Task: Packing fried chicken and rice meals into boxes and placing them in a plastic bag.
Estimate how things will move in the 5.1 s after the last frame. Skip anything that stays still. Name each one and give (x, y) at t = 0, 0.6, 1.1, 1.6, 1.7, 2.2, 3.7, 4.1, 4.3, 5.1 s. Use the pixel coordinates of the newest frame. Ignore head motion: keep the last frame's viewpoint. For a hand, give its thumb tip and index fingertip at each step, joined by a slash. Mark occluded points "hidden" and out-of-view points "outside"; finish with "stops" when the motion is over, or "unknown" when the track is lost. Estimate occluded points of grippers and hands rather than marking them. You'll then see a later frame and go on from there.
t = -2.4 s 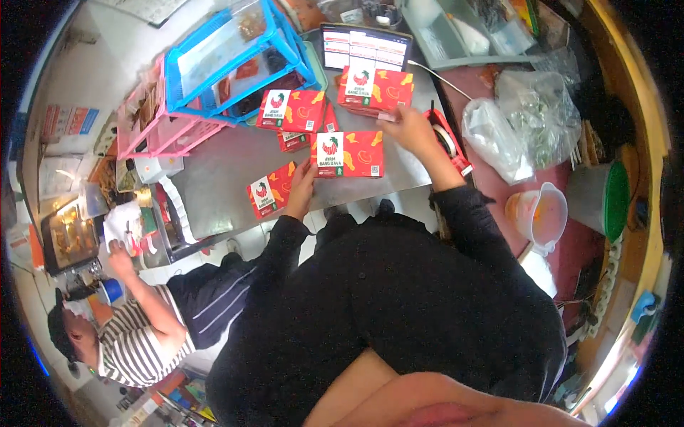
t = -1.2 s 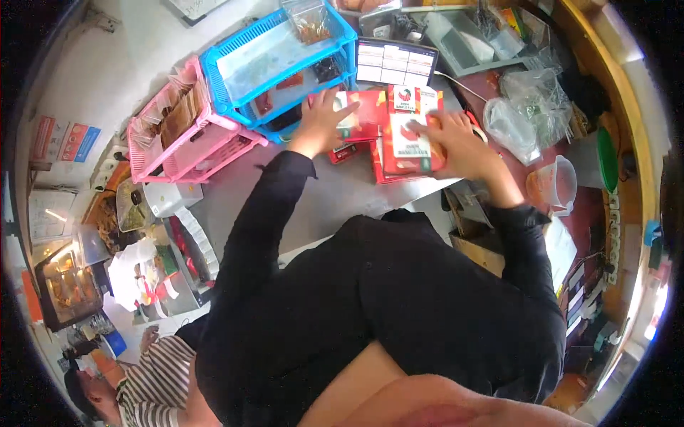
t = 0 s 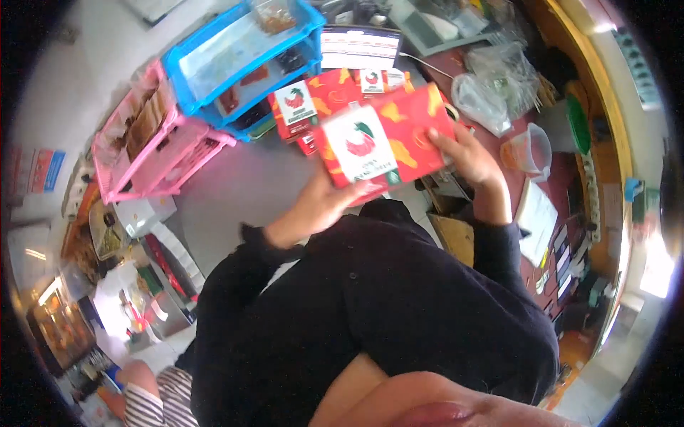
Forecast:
red chicken meal box: (385, 137) (288, 80) (273, 85) (314, 65) stops
red chicken meal box: (374, 184) (291, 116) (263, 121) (321, 94) stops
clear plastic bag: hidden (539, 221) (539, 221) (539, 221) (539, 221) (539, 221) (549, 193) (563, 198) (498, 211) (402, 182)
left hand: (360, 181)/(349, 147) (259, 86)/(270, 88) (215, 116)/(214, 120) (378, 96)/(348, 56) (405, 124)/(389, 86) (547, 221)/(545, 213) (543, 206)/(548, 196) (524, 204)/(525, 194) (451, 239)/(439, 225) (362, 210)/(357, 206)
right hand: (427, 129)/(414, 121) (452, 96)/(454, 95) (460, 117)/(462, 107) (546, 224)/(547, 223) (526, 239)/(532, 234) (527, 197)/(537, 197) (555, 197)/(550, 199) (582, 188)/(584, 183) (525, 177)/(528, 178) (443, 109)/(450, 89)

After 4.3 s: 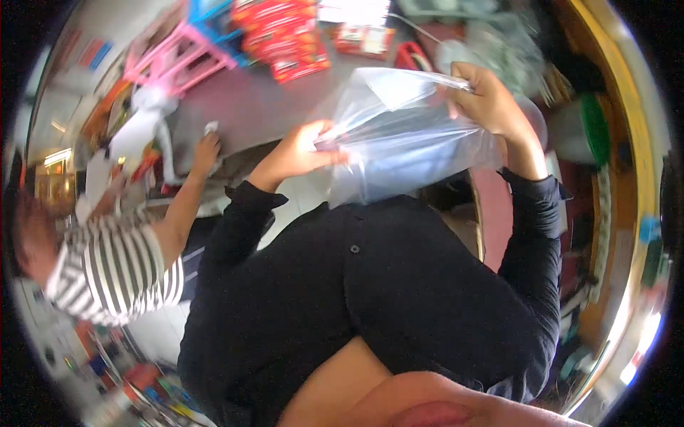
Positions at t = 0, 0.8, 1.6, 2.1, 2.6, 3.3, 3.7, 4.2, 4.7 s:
red chicken meal box: (269, 11) (269, 11) (269, 11) (269, 11) (269, 11) (267, 17) (333, 93) (327, 93) (327, 93)
red chicken meal box: (278, 27) (278, 27) (278, 27) (278, 27) (278, 27) (278, 27) (278, 27) (261, 14) (252, 41)
clear plastic bag: (406, 133) (308, 91) (313, 119) (271, 110) (352, 85) (321, 98) (305, 106) stops
left hand: (345, 161)/(340, 145) (263, 107)/(265, 107) (285, 115)/(284, 109) (228, 127)/(232, 122) (296, 95)/(308, 94) (268, 103)/(283, 101) (259, 123)/(272, 114) (263, 123)/(275, 120) (264, 119)/(277, 111)
right hand: (445, 91)/(457, 100) (381, 38)/(396, 24) (339, 99)/(335, 58) (385, 67)/(381, 59) (335, 102)/(328, 95) (289, 36)/(255, 6) (332, 114)/(328, 86) (285, 22)/(260, 3) (282, 50)/(259, 18)

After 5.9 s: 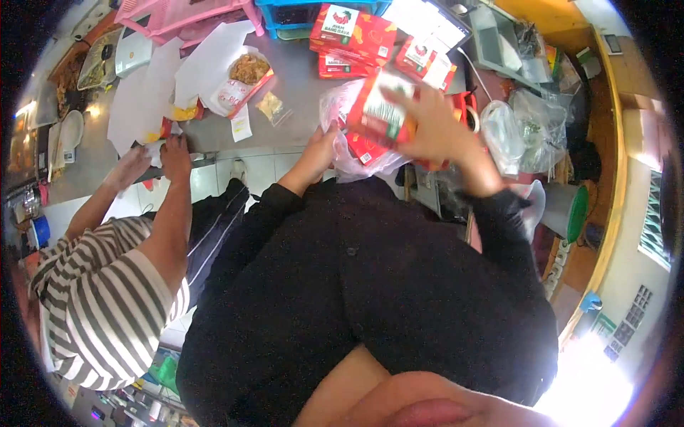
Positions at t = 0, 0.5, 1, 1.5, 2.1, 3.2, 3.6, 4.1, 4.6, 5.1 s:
red chicken meal box: (398, 115) (410, 107) (410, 107) (410, 107) (410, 107) hidden hidden hidden hidden hidden
red chicken meal box: (355, 32) (353, 32) (375, 135) (368, 124) (368, 124) (368, 124) (368, 124) (368, 124) hidden hidden
red chicken meal box: (351, 59) (351, 59) (351, 59) (351, 59) (391, 55) (427, 114) stops
red chicken meal box: (347, 70) (347, 70) (347, 70) (347, 70) (347, 70) (347, 56) (400, 69) (378, 130) (387, 135) (387, 135)
red meal box with receipt: (426, 62) (426, 62) (426, 62) (426, 62) (426, 62) (426, 62) (426, 62) (426, 62) (430, 64) (441, 58)
clear plastic bag: (361, 133) (380, 126) (382, 124) (372, 116) (385, 125) (383, 128) (371, 129) (379, 129) (387, 123) (400, 123)
left hand: (334, 123)/(340, 125) (347, 132)/(348, 126) (328, 122)/(339, 124) (340, 137)/(329, 113) (360, 168)/(363, 159) (345, 145)/(342, 129) (322, 127)/(336, 135) (325, 148)/(336, 142) (345, 149)/(342, 132) (375, 148)/(369, 132)
right hand: (396, 142)/(383, 89) (358, 56)/(358, 10) (368, 154)/(373, 115) (358, 59)/(367, 71) (363, 47)/(364, 8) (348, 76)/(318, 42) (406, 83)/(364, 36) (380, 133)/(394, 103) (428, 72)/(439, 45) (468, 89)/(438, 43)

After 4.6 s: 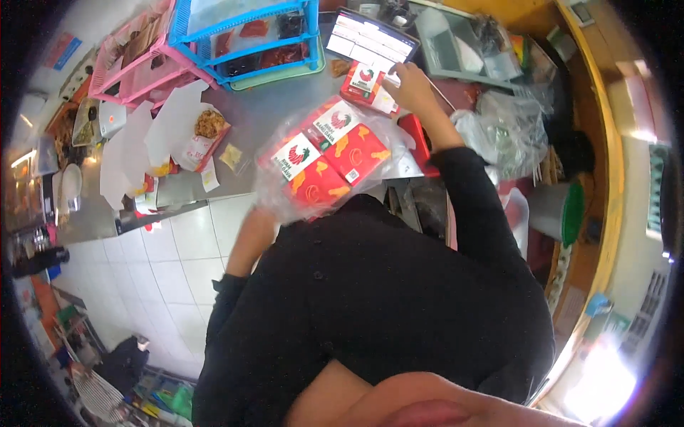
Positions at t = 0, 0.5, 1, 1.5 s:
red meal box with receipt: (372, 88) (356, 83) (322, 150) (303, 145)
clear plastic bag: (326, 160) (330, 160) (314, 175) (308, 170)
left hand: (287, 193)/(285, 176) (305, 190)/(302, 174) (277, 221)/(270, 182) (297, 169)/(269, 143)
right hand: (370, 97)/(379, 65) (393, 109)/(345, 70) (347, 159)/(310, 131) (346, 161)/(337, 135)

